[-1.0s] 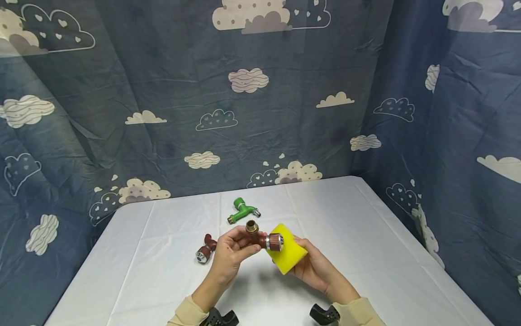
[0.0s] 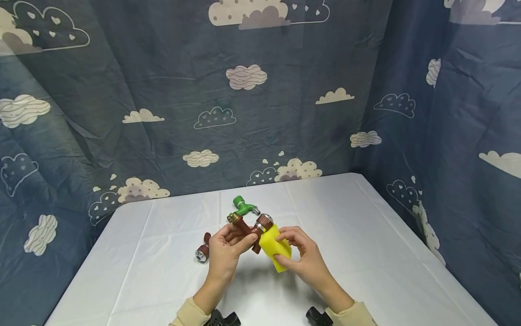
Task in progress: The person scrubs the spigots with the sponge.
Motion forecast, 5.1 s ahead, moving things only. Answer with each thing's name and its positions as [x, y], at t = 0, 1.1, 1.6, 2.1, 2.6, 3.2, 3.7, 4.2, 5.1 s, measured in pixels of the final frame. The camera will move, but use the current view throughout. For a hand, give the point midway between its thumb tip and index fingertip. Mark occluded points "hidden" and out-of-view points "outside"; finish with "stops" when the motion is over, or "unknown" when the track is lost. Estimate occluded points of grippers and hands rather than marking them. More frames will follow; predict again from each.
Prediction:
reddish-brown spigot: [252, 233] [251, 236] [256, 239] [260, 247] [263, 256] [262, 249] [258, 244] stops
yellow sponge: [275, 247] [278, 240] [279, 242] [281, 246] [282, 247] [287, 243] [288, 238] [283, 237] [281, 238]
left hand: [259, 229] [261, 230] [269, 241] [270, 247] [272, 254] [271, 249] [267, 241] stops
right hand: [282, 247] [285, 246] [285, 246] [286, 244] [287, 241] [294, 236] [296, 233] [292, 237] [288, 242]

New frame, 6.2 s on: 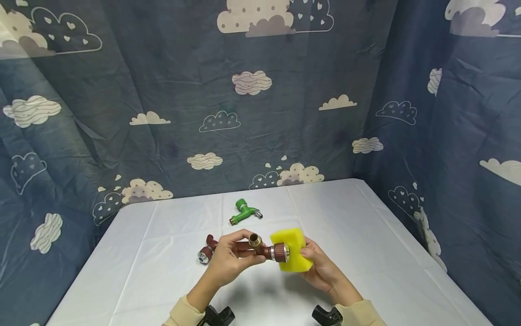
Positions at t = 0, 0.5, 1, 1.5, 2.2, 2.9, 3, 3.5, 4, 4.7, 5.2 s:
reddish-brown spigot: [262, 250] [260, 244] [258, 245] [264, 253] [232, 227] [182, 225] [177, 228] [163, 240] [158, 249] stops
yellow sponge: [293, 251] [288, 237] [284, 245] [289, 250] [280, 252] stops
left hand: [272, 250] [271, 240] [271, 246] [273, 251] [240, 222] [191, 219] [186, 221] [172, 235] [166, 244] [163, 252] [162, 248]

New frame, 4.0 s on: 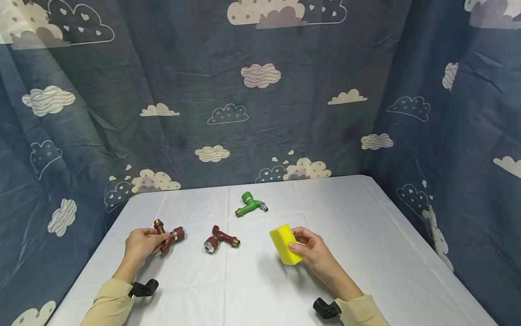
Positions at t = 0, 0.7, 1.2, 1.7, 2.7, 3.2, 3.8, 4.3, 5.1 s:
left hand: [174, 234] [171, 241] [170, 237] [194, 207] [241, 203] [248, 209] [251, 211] [251, 211] [252, 204]

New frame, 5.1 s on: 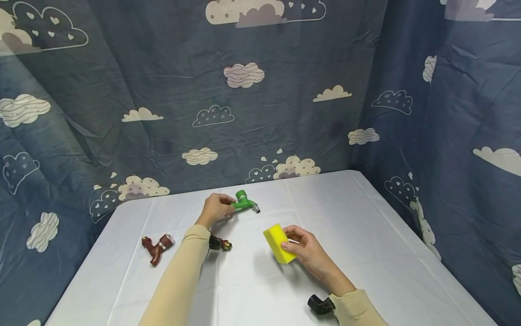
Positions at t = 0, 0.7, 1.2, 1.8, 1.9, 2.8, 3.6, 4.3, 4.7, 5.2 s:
green spigot: [244, 203] [252, 196] [253, 200] [259, 227] [260, 230] [261, 245] [263, 261] [247, 268] [255, 289] [266, 275]
yellow sponge: [279, 244] [280, 243] [283, 240] [283, 234] [282, 235] [274, 239] [273, 240] [271, 250] [279, 271] [284, 251]
left hand: [243, 205] [249, 195] [252, 199] [254, 223] [256, 227] [268, 244] [268, 259] [258, 272] [259, 275] [258, 255]
right hand: [286, 239] [287, 239] [291, 234] [292, 232] [291, 233] [281, 245] [280, 246] [275, 256] [282, 266] [288, 247]

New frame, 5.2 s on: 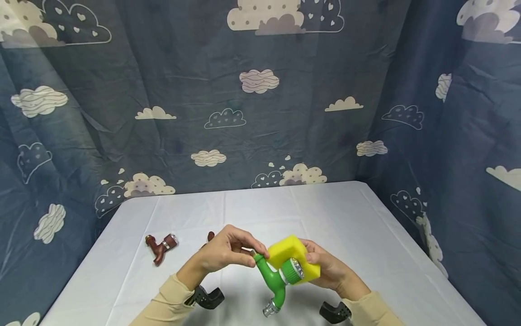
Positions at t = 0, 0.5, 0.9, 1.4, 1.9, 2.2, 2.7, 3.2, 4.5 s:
green spigot: [276, 280] [279, 253] [274, 240] [271, 238] [264, 241] [262, 228] [258, 221] [259, 222] [258, 228]
yellow sponge: [294, 257] [291, 248] [291, 239] [291, 233] [282, 235] [279, 235] [281, 233] [277, 233] [286, 227]
left hand: [268, 260] [265, 242] [259, 234] [263, 234] [269, 239] [264, 235] [258, 230] [259, 233] [256, 226]
right hand: [299, 254] [297, 239] [296, 234] [296, 236] [289, 242] [285, 243] [286, 239] [282, 239] [292, 230]

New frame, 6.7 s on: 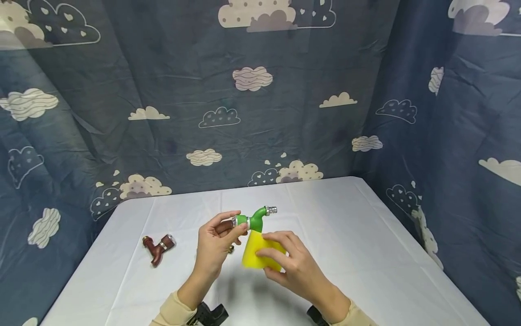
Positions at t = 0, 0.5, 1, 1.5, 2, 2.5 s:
green spigot: [255, 222] [248, 233] [259, 246] [258, 247] [263, 229] [261, 223]
yellow sponge: [262, 252] [267, 241] [279, 230] [287, 230] [282, 227] [282, 226]
left hand: [251, 218] [256, 228] [259, 238] [256, 240] [256, 227] [252, 221]
right hand: [270, 258] [274, 249] [286, 236] [293, 224] [290, 218] [289, 219]

